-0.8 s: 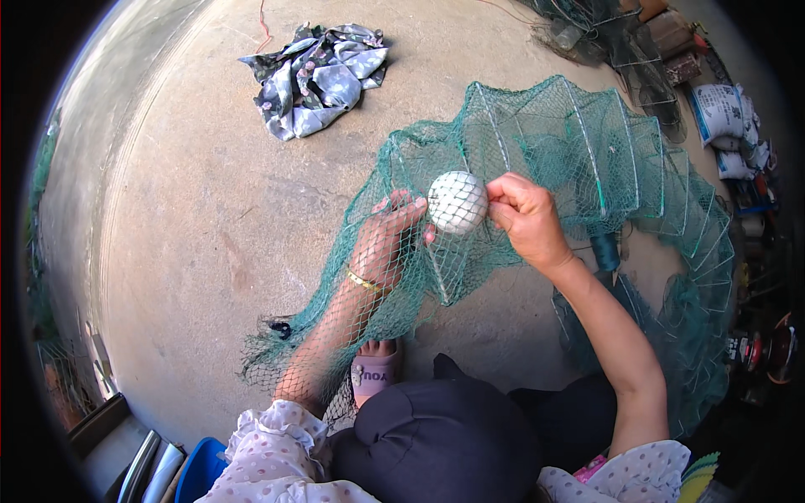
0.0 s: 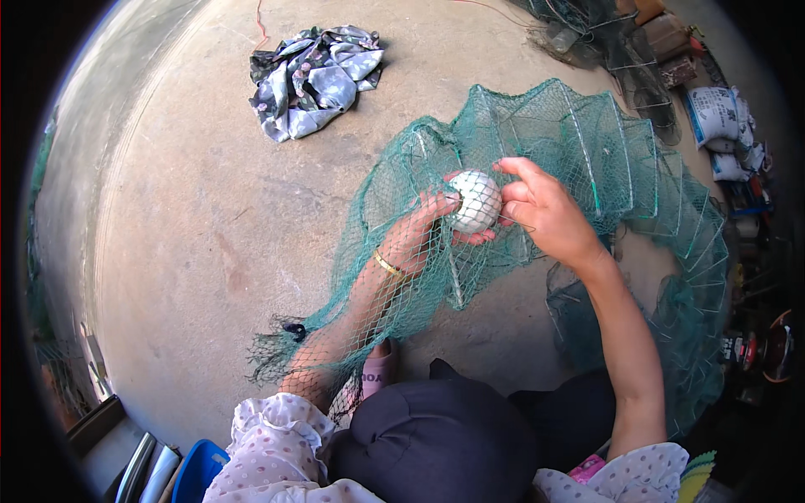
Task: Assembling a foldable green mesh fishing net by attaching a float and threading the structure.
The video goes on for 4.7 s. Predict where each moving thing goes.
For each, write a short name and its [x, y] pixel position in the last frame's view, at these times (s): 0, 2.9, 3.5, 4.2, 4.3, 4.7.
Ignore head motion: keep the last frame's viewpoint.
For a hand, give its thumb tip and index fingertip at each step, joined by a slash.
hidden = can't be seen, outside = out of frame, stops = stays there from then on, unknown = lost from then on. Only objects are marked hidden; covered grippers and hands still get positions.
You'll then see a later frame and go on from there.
white ball float: [473, 201] [463, 203] [457, 199] [457, 196] [456, 195] [453, 190]
long green mesh fishing net: [553, 157] [570, 173] [559, 167] stops
needle with green thread: hidden hidden [454, 253] [451, 218] [451, 217] [445, 206]
left hand: [455, 195]/[479, 190] [447, 206]/[444, 197] [434, 182]/[435, 184] [434, 187]/[436, 188] [433, 190]/[434, 190] [428, 185]/[429, 188]
right hand: [510, 209]/[497, 177] [754, 175]/[749, 160] [466, 258]/[452, 258] [462, 239]/[452, 240] [461, 237]/[451, 238] [456, 232]/[449, 231]

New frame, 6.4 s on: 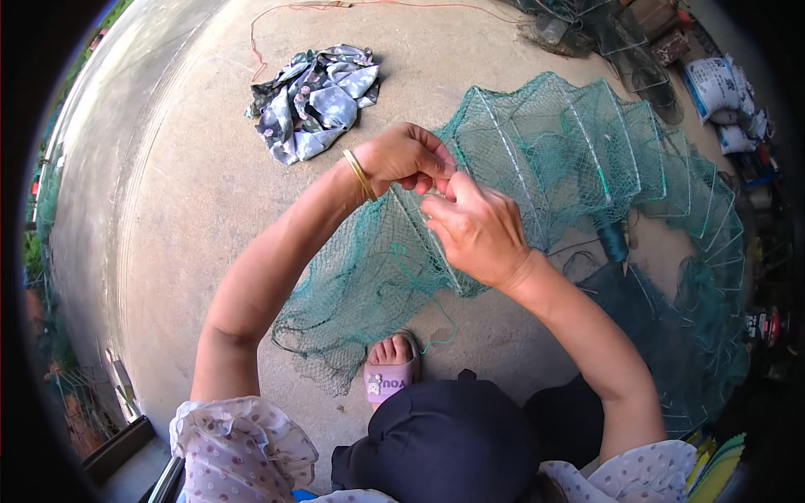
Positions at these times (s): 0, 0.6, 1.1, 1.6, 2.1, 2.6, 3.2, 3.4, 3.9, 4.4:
white ball float: hidden hidden [465, 206] [503, 219] [540, 262] [508, 237] [472, 228] stops
long green mesh fishing net: [553, 155] [551, 154] [559, 154] [573, 164] [598, 171] [587, 171] [569, 170] stops
needle with green thread: hidden hidden hidden hidden hidden hidden [491, 268] [469, 264] [471, 255] [468, 240]
left hand: [452, 173]/[450, 176] [450, 169]/[455, 170] [459, 181]/[457, 185] [473, 197]/[474, 199] [548, 250]/[551, 246] [498, 277]/[504, 266] [446, 265]/[449, 261] [443, 267]/[448, 262] [447, 266]/[448, 260] [439, 239]/[441, 244]
right hand: [437, 217]/[428, 202] [440, 206]/[433, 200] [457, 296]/[468, 288] [668, 418]/[678, 395] unknown

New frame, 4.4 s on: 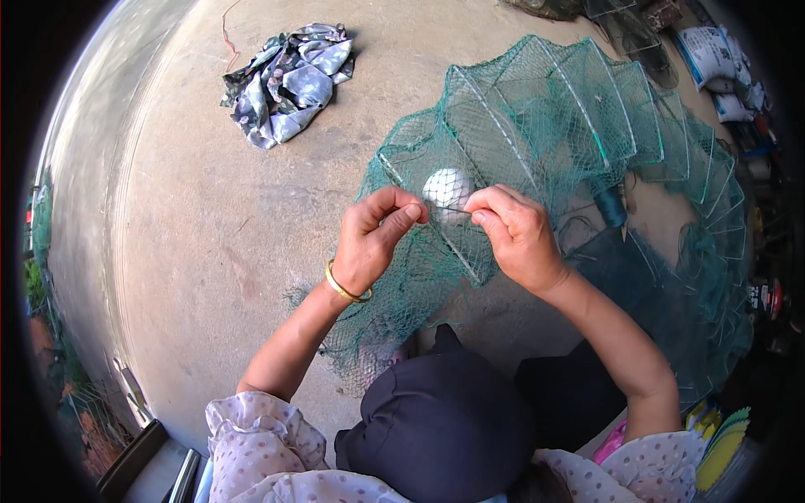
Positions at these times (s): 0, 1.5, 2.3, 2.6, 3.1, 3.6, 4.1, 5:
white ball float: [449, 196] [449, 196] [449, 196] [415, 198] [442, 184] stops
needle with green thread: [449, 210] [388, 196] hidden hidden hidden hidden hidden hidden
left hand: [418, 211]/[420, 216] [356, 200]/[351, 197] [413, 259]/[415, 244] [421, 245]/[414, 235] [433, 276]/[431, 272] [383, 257]/[381, 259] [394, 223]/[384, 195] [403, 216]/[402, 211]
right hand: [483, 210]/[475, 207] [488, 217]/[478, 183] [713, 220]/[708, 196] [680, 270]/[680, 265] [426, 219]/[420, 210] [424, 212]/[424, 203] [474, 231]/[477, 235] [466, 218]/[470, 220]

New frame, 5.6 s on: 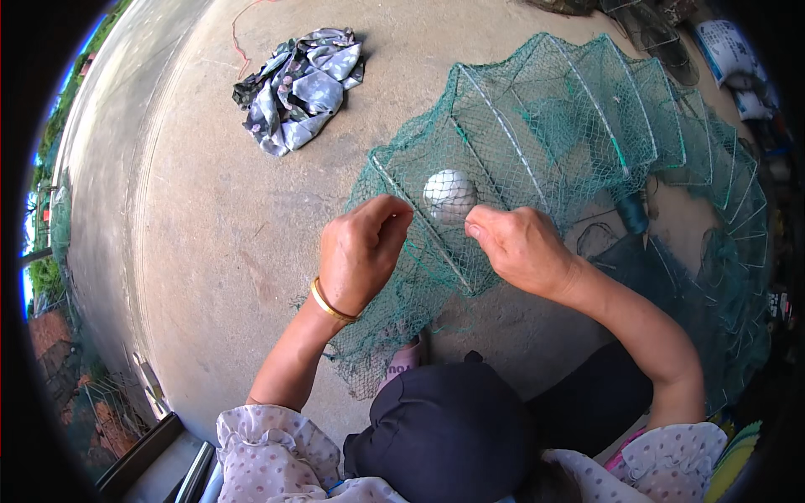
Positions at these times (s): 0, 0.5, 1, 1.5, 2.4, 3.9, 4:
white ball float: [449, 196] [449, 196] [449, 196] [435, 197] [439, 195] [456, 231] [456, 233]
long green mesh fishing net: [566, 128] [566, 128] [566, 128] [564, 124] [564, 124] [601, 109] [600, 110]
left hand: [402, 219]/[402, 214] [405, 217]/[407, 211] [407, 218]/[407, 211] [410, 196]/[405, 193] [437, 205]/[436, 209] [372, 226]/[371, 225] [369, 226]/[367, 232]
right hand: [476, 229]/[480, 231] [477, 226]/[480, 228] [472, 225]/[476, 226] [464, 220]/[460, 222] [459, 230]/[471, 230] [613, 325]/[613, 333] [608, 328]/[605, 337]

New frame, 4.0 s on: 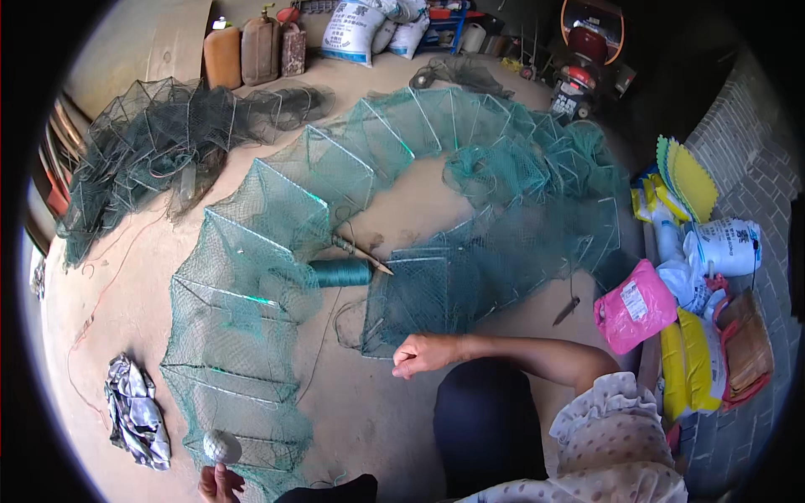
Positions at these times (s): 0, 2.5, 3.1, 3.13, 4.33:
white ball float: [223, 448] [235, 423] stops
long green mesh fishing net: [283, 223] [288, 240] stops
left hand: [220, 468]/[226, 472] [248, 456]/[256, 457] outside/[278, 500] [276, 501]/[282, 497] [281, 468]/[287, 465]
right hand: [394, 371]/[410, 370] [306, 377]/[295, 363] outside outside [621, 179]/[614, 189]

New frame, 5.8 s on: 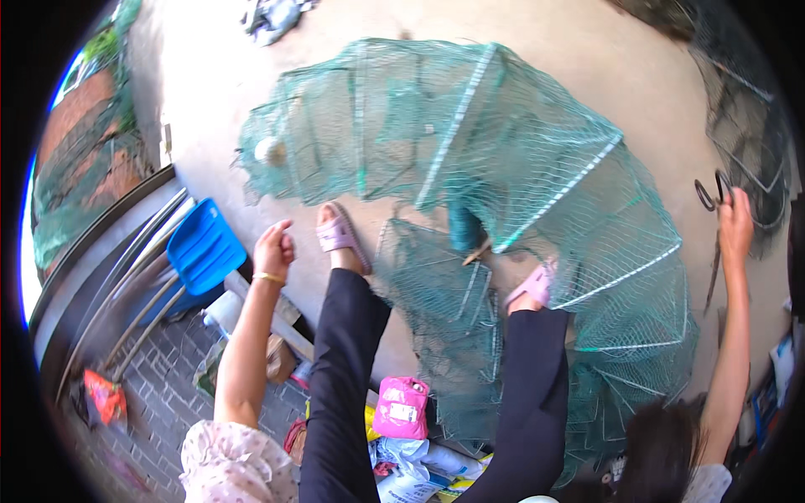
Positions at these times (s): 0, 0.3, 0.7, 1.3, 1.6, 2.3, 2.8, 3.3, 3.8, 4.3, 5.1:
black-handled scissors: [718, 201] [559, 254] [244, 252] [262, 248] [244, 259] [273, 222] [271, 201] [267, 203] [367, 224] stops
needle with green thread: hidden hidden hidden hidden hidden hidden hidden hidden hidden [281, 311] [551, 325]
left hand: [282, 223]/[289, 221] [281, 229]/[291, 224] [268, 232]/[282, 230] [260, 243]/[267, 242] [252, 239]/[260, 241] [243, 241]/[245, 239] [245, 242]/[246, 242] [242, 248]/[243, 247] [233, 274]/[236, 272] [233, 318]/[236, 318] [278, 161]/[276, 164]
right hand: [727, 202]/[729, 192] [569, 305]/[551, 284] [223, 297]/[216, 290] [255, 283]/[264, 237] [254, 284]/[247, 238] [267, 238]/[283, 224] [261, 185]/[274, 206] [258, 193]/[272, 212] [369, 242]/[376, 215] [313, 252]/[309, 262] [532, 326]/[530, 331]

